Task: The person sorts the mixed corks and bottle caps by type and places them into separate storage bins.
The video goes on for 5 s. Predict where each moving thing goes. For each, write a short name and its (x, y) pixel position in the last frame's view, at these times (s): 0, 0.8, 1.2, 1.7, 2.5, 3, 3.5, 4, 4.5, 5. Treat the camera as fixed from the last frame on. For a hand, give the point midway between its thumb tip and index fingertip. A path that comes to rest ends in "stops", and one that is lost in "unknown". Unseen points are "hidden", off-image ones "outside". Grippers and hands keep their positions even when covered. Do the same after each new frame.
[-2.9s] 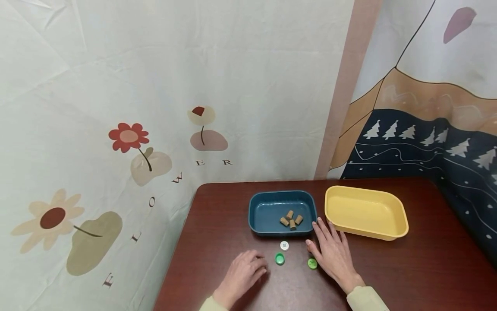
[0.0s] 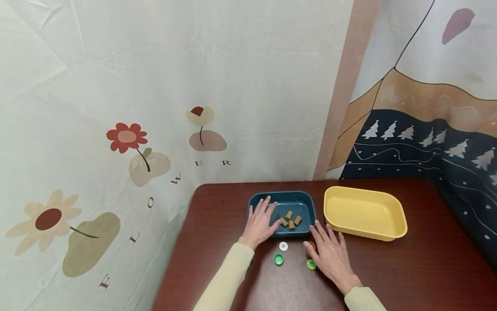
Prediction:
yellow plastic bin: (365, 213) (365, 213) (365, 213) (365, 213) (364, 213) (354, 216) stops
left hand: (272, 212) (268, 222) (263, 229) (259, 235) (261, 246) (264, 249) (269, 257) (280, 265) (279, 268) (275, 266)
right hand: (301, 236) (323, 225) (352, 217) (383, 208) (385, 210) (375, 210) stops

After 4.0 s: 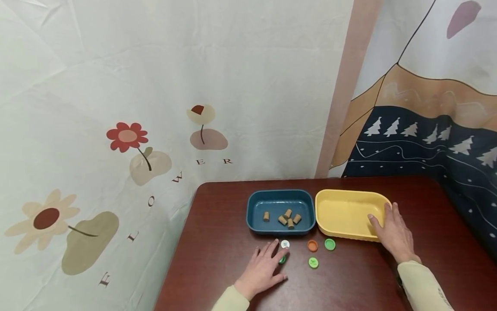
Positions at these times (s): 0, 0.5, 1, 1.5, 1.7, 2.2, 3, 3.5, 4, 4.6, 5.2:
dark green bottle cap: (281, 259) (281, 259) (278, 255) (279, 257) (282, 254) (300, 242) (331, 219) (333, 211) (334, 210) (331, 211) (332, 220)
left hand: (281, 264) (280, 266) (277, 264) (279, 265) (282, 262) (299, 250) (332, 227) (334, 218) (333, 216) (330, 218) (332, 211)

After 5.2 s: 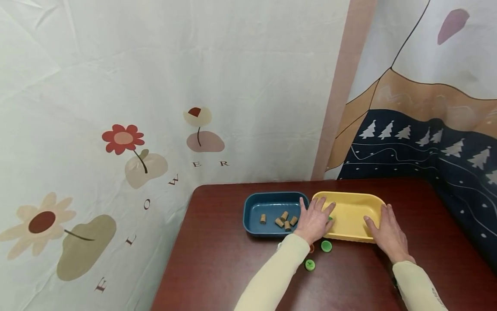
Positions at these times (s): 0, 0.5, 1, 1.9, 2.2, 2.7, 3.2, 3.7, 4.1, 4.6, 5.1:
lime green printed bottle cap: (310, 264) (310, 264) (310, 264) (310, 264) (310, 264) (310, 264) (310, 264) (313, 266) (316, 267) (320, 264) (337, 245)
left hand: (329, 213) (312, 209) (291, 213) (273, 226) (267, 229) (263, 235) (262, 237) (263, 238) (267, 239) (277, 238) (304, 240)

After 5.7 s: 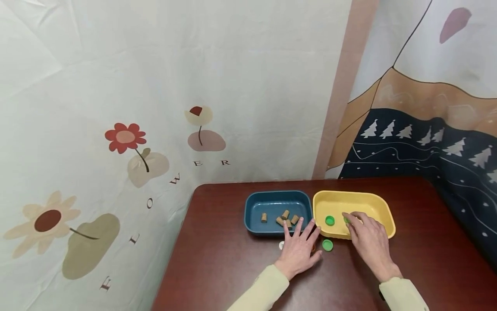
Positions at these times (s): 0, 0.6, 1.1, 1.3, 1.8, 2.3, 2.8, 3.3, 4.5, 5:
left hand: (315, 240) (315, 240) (314, 240) (314, 240) (309, 238) (291, 233) (282, 233) stops
right hand: (339, 221) (338, 212) (337, 214) (336, 215) (335, 214) (330, 225) (319, 241) (315, 255) (319, 254) (327, 259)

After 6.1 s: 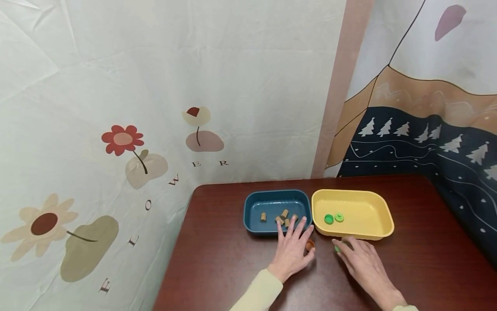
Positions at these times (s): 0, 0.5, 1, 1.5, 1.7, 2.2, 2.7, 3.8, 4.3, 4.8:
light green bottle cap: (338, 250) (350, 232) (354, 218) (352, 212) (351, 212) (351, 215) (352, 220) stops
left hand: (307, 238) (316, 240) (316, 240) (316, 240) (316, 241) (316, 240) (316, 240) (307, 245) (291, 254) (290, 258)
right hand: (328, 246) (341, 232) (346, 218) (344, 211) (343, 211) (343, 216) (345, 212) (367, 216) unknown

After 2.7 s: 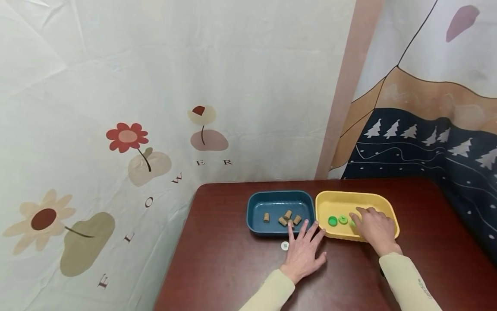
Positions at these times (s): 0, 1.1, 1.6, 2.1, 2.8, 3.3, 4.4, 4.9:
white bottle cap: (285, 245) (285, 245) (285, 245) (285, 245) (285, 250) (286, 252) (312, 242) (325, 229)
left hand: (319, 242) (311, 247) (294, 256) (293, 259) (282, 255) (281, 258) (306, 240) (319, 229)
right hand: (349, 214) (372, 219) unknown

